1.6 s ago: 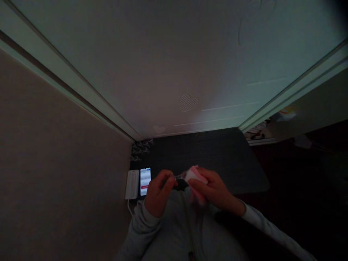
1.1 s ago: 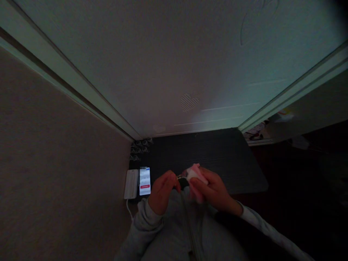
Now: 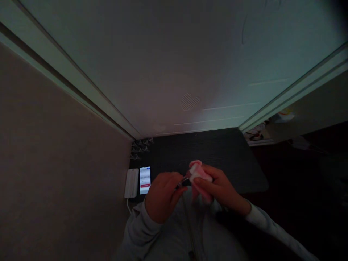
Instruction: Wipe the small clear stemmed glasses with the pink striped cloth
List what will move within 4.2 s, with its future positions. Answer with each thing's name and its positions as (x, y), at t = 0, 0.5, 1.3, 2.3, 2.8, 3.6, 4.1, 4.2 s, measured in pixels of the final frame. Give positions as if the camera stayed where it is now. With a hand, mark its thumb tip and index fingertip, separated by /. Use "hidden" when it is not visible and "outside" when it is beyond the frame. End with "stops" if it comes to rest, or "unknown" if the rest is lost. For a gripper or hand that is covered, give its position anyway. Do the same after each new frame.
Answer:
pink and white striped cloth: (200, 179) (195, 179) (197, 175) (195, 173) stops
left hand: (185, 188)/(185, 181) (176, 181)/(182, 173) (189, 191)/(186, 177) (190, 191)/(187, 179) (190, 190)/(188, 180) (179, 178)/(184, 177) (184, 184)/(187, 179) (184, 184)/(187, 179)
right hand: (194, 179)/(189, 176) (192, 181)/(187, 178) (191, 179)/(192, 180) (187, 179)/(192, 177) (197, 172)/(193, 178) (206, 173)/(193, 166) (191, 179)/(193, 178) (192, 178)/(193, 178)

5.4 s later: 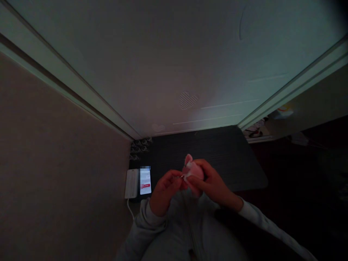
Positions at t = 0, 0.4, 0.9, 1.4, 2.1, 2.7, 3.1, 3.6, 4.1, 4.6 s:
small clear stemmed glass: (183, 176) (182, 173) (183, 175) (184, 180) (185, 182) (183, 179) (180, 175) (184, 172) (188, 169) (191, 165)
pink and white striped cloth: (192, 174) (196, 176) (192, 183) (197, 188) (198, 188) (197, 188) (193, 182) (189, 172) (189, 176) (187, 177)
left hand: (181, 179)/(184, 177) (180, 181)/(181, 177) (176, 175)/(179, 180) (179, 181)/(181, 181) (179, 189)/(178, 175) (175, 184)/(173, 175) (174, 176)/(172, 172) (179, 178)/(177, 172) (183, 181)/(181, 173) (179, 176)/(179, 170)
right hand: (189, 178)/(189, 168) (207, 161)/(192, 158) (194, 171)/(183, 166) (189, 181)/(187, 181) (193, 178)/(190, 178) (199, 177)/(186, 173) (197, 181)/(187, 165) (191, 174)/(184, 162) (186, 178)/(176, 170) (186, 174)/(180, 169)

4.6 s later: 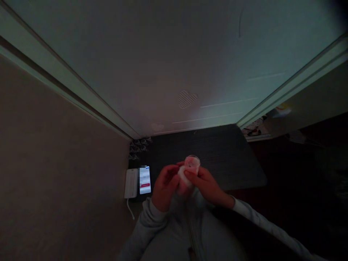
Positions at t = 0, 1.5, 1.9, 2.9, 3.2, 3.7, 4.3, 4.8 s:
small clear stemmed glass: (190, 164) (183, 167) (178, 172) (180, 174) (184, 175) (190, 174) (191, 176) (187, 175)
pink and white striped cloth: (187, 175) (182, 174) (180, 172) (180, 183) (182, 185) (182, 181) (183, 185) (180, 190)
left hand: (179, 175)/(179, 168) (179, 175)/(179, 166) (184, 176)/(182, 167) (186, 180)/(181, 179) (189, 181)/(185, 183) (187, 181)/(185, 178) (186, 183)/(182, 190) (184, 185)/(183, 190)
right hand: (185, 172)/(179, 168) (182, 175)/(177, 176) (178, 182)/(170, 177) (187, 180)/(182, 166) (185, 182)/(182, 173) (190, 175)/(192, 170) (191, 174)/(194, 172) (192, 181)/(184, 168)

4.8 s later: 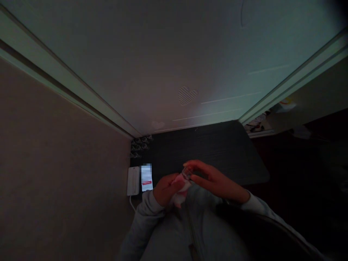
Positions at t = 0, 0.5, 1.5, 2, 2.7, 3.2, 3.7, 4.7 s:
pink and white striped cloth: (181, 187) (181, 185) (174, 175) (173, 173) (174, 181) (175, 182) (175, 181) (172, 179)
left hand: (185, 182)/(184, 187) (185, 180)/(182, 187) (174, 171)/(175, 173) (173, 170)/(174, 169) (174, 169)/(176, 164) (177, 176)/(175, 170) (176, 175)/(174, 170) (171, 165)/(167, 167)
right hand: (192, 178)/(184, 166) (189, 171)/(187, 170) (185, 182)/(185, 174) (184, 179)/(187, 175) (184, 180)/(182, 172) (190, 166)/(184, 183) (190, 175)/(186, 172) (200, 178)/(193, 168)

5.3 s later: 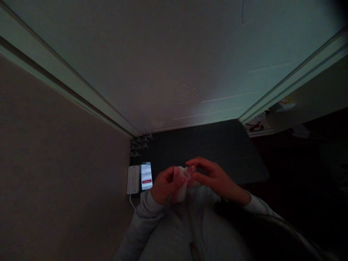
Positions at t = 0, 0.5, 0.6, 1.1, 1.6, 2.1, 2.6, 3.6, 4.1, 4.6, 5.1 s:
small clear stemmed glass: (188, 173) (178, 163) (175, 162) (180, 162) (177, 161) (182, 164) (182, 165) (184, 168) (186, 169) (184, 170) (190, 171)
pink and white striped cloth: (181, 182) (182, 177) (182, 175) (182, 175) (186, 176) (190, 169) (187, 166) (187, 164) (189, 164) (189, 165) (194, 165)
left hand: (185, 178)/(184, 174) (180, 173)/(181, 168) (177, 172)/(178, 163) (180, 173)/(171, 162) (179, 170)/(181, 166) (181, 174)/(182, 170) (182, 174)/(183, 168) (185, 174)/(187, 166) (188, 174)/(190, 172) (188, 175)/(191, 172) (194, 185)/(193, 173)
right hand: (192, 175)/(186, 165) (195, 168)/(190, 155) (194, 169)/(189, 156) (186, 174)/(180, 168) (189, 168)/(187, 168) (195, 161)/(192, 160) (186, 170)/(187, 161) (184, 169)/(181, 165) (187, 170)/(182, 166) (184, 172)/(183, 167) (194, 161)/(187, 169)

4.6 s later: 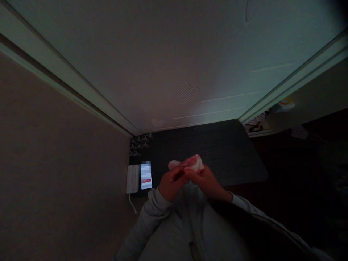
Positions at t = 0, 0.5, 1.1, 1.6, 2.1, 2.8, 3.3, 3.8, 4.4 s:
small clear stemmed glass: (185, 170) (191, 171) (188, 173) (188, 175) (189, 173) (191, 173) (190, 172) (188, 171) (187, 166)
pink and white striped cloth: (190, 165) (195, 165) (194, 164) (197, 164) (199, 165) (199, 166) (198, 167) (197, 169) (195, 169)
left hand: (189, 175)/(191, 171) (194, 184)/(194, 173) (192, 182)/(192, 168) (191, 182)/(194, 170) (191, 182)/(193, 172) (193, 183)/(194, 177) (189, 180)/(191, 178) (186, 177)/(188, 176) (184, 174)/(184, 174)
right hand: (185, 172)/(184, 167) (195, 161)/(188, 169) (189, 166)/(188, 165) (190, 166)/(192, 163) (193, 162)/(193, 167) (198, 160)/(196, 171) (198, 161)/(195, 173) (197, 162)/(195, 175) (202, 162)/(189, 168)

